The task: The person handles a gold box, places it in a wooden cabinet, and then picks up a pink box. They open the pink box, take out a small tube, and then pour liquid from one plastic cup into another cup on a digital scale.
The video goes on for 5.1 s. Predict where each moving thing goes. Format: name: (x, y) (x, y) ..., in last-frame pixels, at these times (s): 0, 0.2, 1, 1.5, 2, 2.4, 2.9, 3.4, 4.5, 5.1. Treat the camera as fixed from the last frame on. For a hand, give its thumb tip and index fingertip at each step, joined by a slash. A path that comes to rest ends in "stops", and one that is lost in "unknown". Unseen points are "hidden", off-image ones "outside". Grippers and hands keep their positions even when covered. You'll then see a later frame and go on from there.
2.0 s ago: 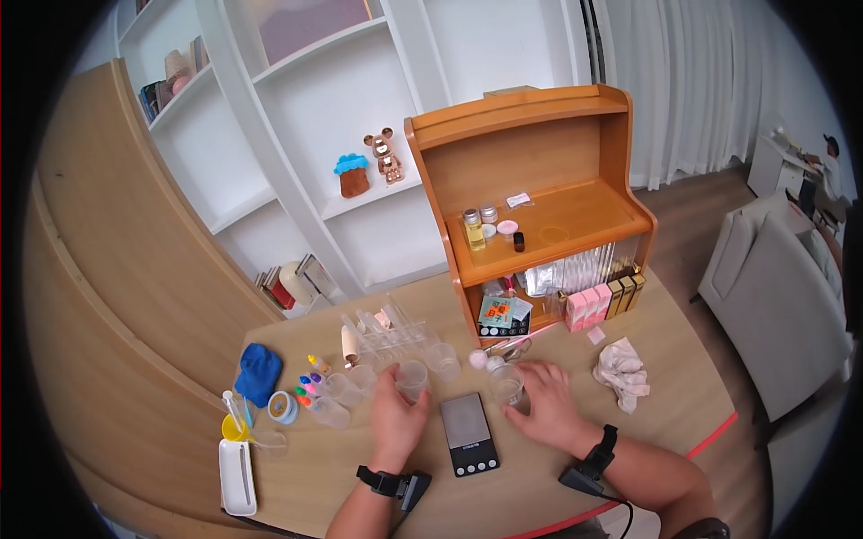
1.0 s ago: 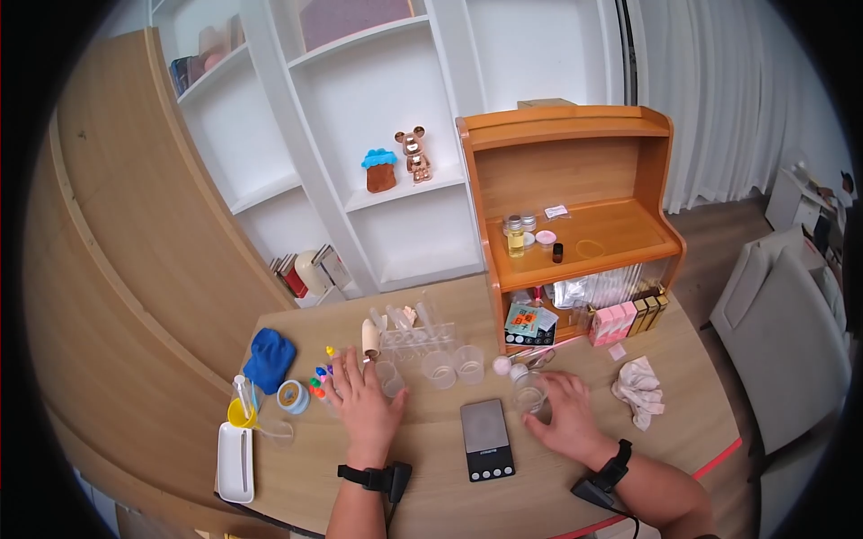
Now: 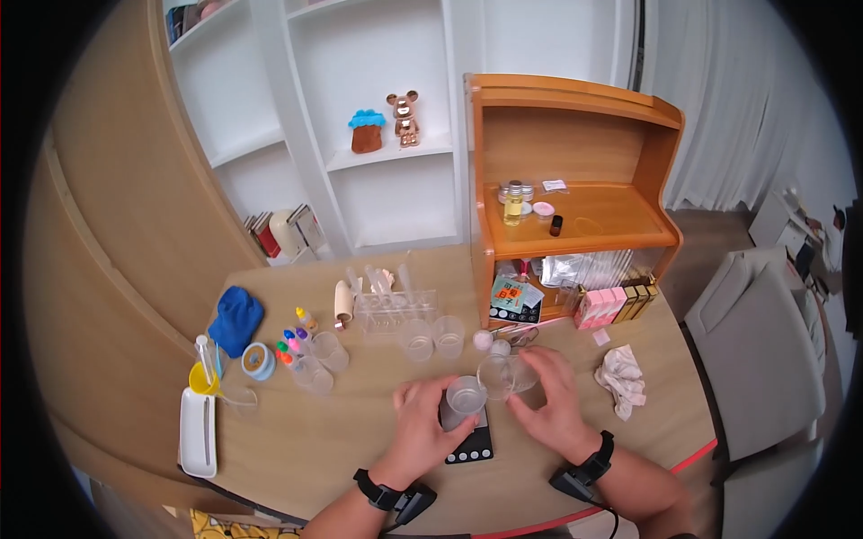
translucent plastic cup: (464, 399) (464, 400) (451, 387) (474, 381) (480, 379) (458, 384) (455, 397) (455, 397) (379, 353) (384, 342)
left hand: (474, 420)/(458, 383) (474, 421)/(459, 383) (454, 406)/(441, 369) (470, 405)/(466, 370) (468, 405)/(476, 369) (474, 402)/(449, 360) (452, 449)/(442, 370) (448, 456)/(436, 371) (392, 372)/(361, 338) (343, 355)/(308, 322)
right hand: (510, 398)/(522, 354) (509, 400)/(516, 359) (506, 399)/(519, 363) (503, 405)/(512, 366) stops

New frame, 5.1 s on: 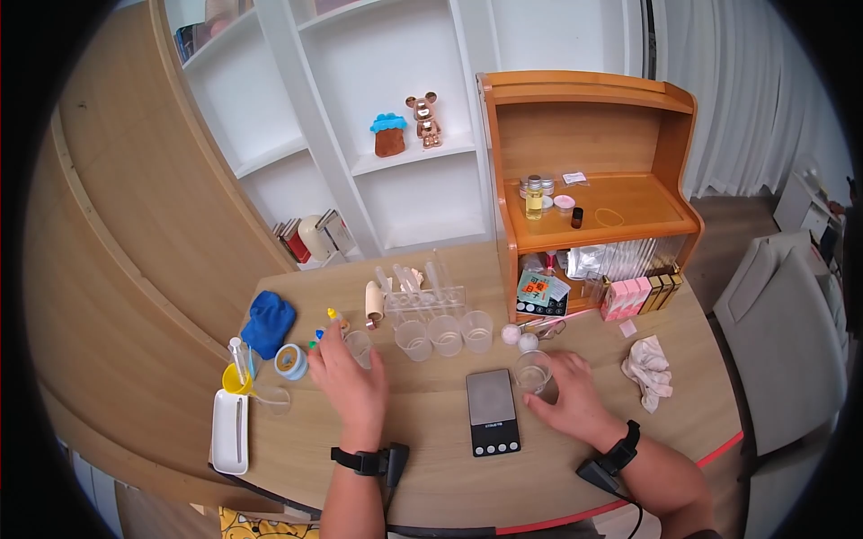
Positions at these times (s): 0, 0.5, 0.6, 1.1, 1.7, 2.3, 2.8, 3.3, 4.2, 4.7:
translucent plastic cup: (356, 349) (359, 348) (359, 349) (460, 382) (490, 392) (490, 392) (485, 386) (494, 376) (504, 373) (492, 373)
left hand: (374, 352)/(338, 321) (374, 360)/(341, 325) (375, 360)/(342, 324) (465, 397)/(433, 342) (476, 451)/(459, 363) (476, 444)/(461, 362) (490, 408)/(472, 372) (489, 400)/(488, 363) (490, 397)/(504, 359) (493, 396)/(486, 349)

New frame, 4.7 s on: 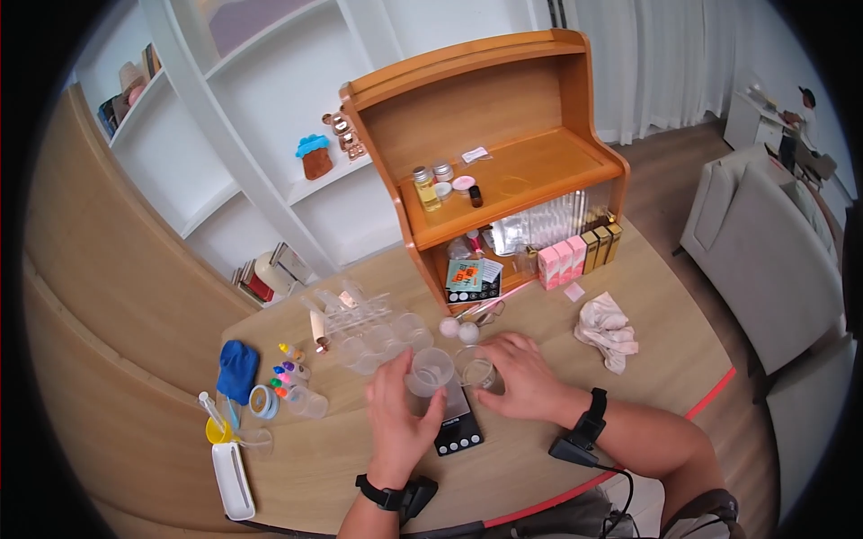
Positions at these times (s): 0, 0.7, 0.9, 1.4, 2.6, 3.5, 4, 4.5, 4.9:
translucent plastic cup: (429, 373) (328, 368) stops
crumpled pale pink cloth: (607, 330) (607, 330) (607, 330) (607, 330) (588, 321) (455, 383) (436, 382) (448, 407) (572, 346)
left hand: (437, 395)/(413, 351) (339, 381)/(308, 355) (350, 383)/(317, 358) (312, 398)/(277, 381) (331, 407)/(297, 388) (331, 404)/(301, 393) (334, 403)/(305, 393) (332, 402)/(304, 389) (332, 410)/(302, 394)
right hand: (478, 392)/(478, 353) (480, 392)/(478, 351) (482, 392)/(478, 350) (481, 393)/(473, 354) (559, 338)/(562, 297) (449, 409)/(447, 391) (427, 399)/(429, 391) (445, 419)/(443, 410) (563, 368)/(557, 348)

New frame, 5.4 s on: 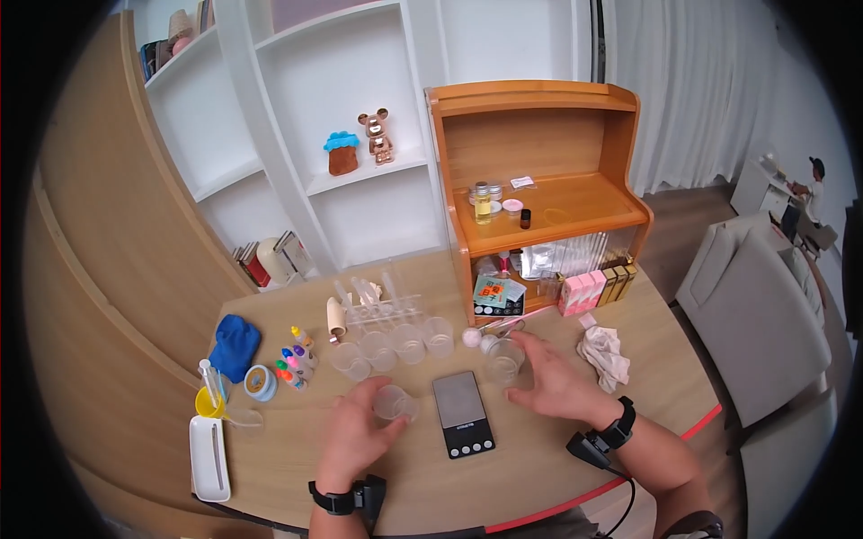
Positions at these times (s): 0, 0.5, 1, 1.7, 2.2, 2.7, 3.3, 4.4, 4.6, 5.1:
translucent plastic cup: (395, 404) (401, 401) (438, 380) (472, 368) (410, 358) (320, 375) (325, 370) (323, 365) stops
small clear glass beaker: (504, 361) (499, 384) (495, 383) (497, 381) (499, 381) stops
left hand: (405, 421)/(388, 384) (414, 421)/(395, 388) (441, 400)/(432, 362) (460, 390)/(474, 350) (422, 383)/(401, 346) (333, 385)/(309, 370) (341, 379)/(308, 360) (340, 377)/(303, 354) (338, 378)/(301, 354) (335, 375)/(294, 355)
right hand: (510, 388)/(515, 337) (498, 408)/(499, 366) (496, 406)/(499, 366) (497, 401)/(500, 359) (496, 402)/(500, 360) (497, 401)/(501, 360) (499, 400)/(503, 358) stops

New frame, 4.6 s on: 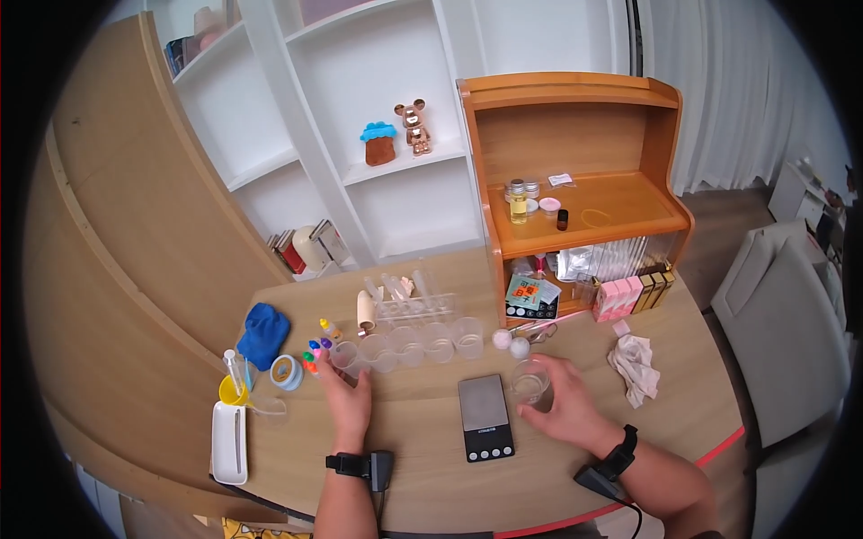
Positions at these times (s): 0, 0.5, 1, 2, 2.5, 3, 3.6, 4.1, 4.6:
translucent plastic cup: (348, 358) (343, 360) (470, 394) (478, 398) stops
left hand: (364, 372)/(328, 347) (359, 370)/(319, 349) (477, 416)/(459, 373) (487, 419)/(466, 382) stops

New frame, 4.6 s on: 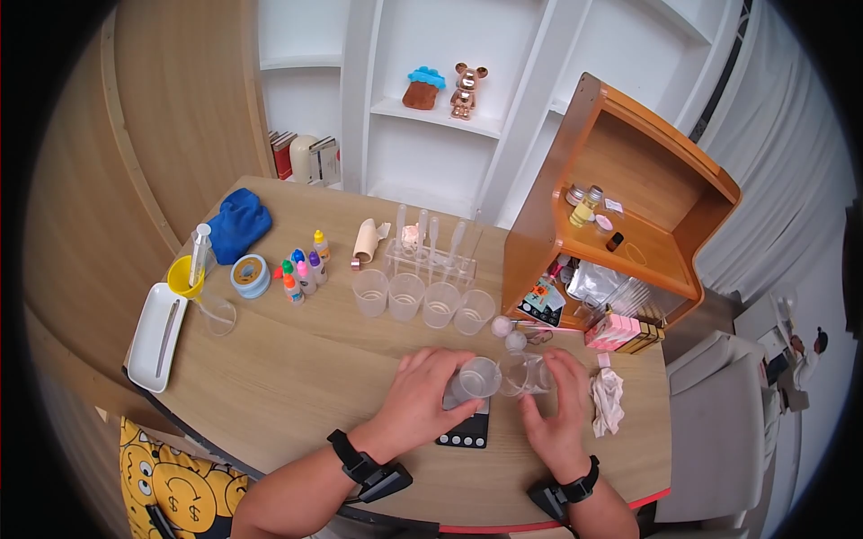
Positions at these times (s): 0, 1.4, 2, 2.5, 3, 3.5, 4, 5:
translucent plastic cup: (475, 380) (477, 379) (474, 380) (466, 380) (429, 336) (412, 327) (418, 328) (419, 330)
crumpled pale pink cloth: (607, 399) (607, 399) (607, 399) (607, 399) (607, 399) (614, 383) (544, 425) (528, 413)
left hand: (476, 403)/(472, 359) (474, 405)/(472, 357) (471, 404)/(471, 362) (464, 405)/(465, 364) (446, 364)/(423, 327) (422, 353)/(405, 321) stops
right hand: (524, 398)/(545, 359) (513, 405)/(547, 357) (482, 442)/(540, 378) (506, 408)/(552, 355) (507, 393)/(537, 353) (575, 405)/(587, 366) (554, 436)/(547, 414) (542, 436)/(533, 416)

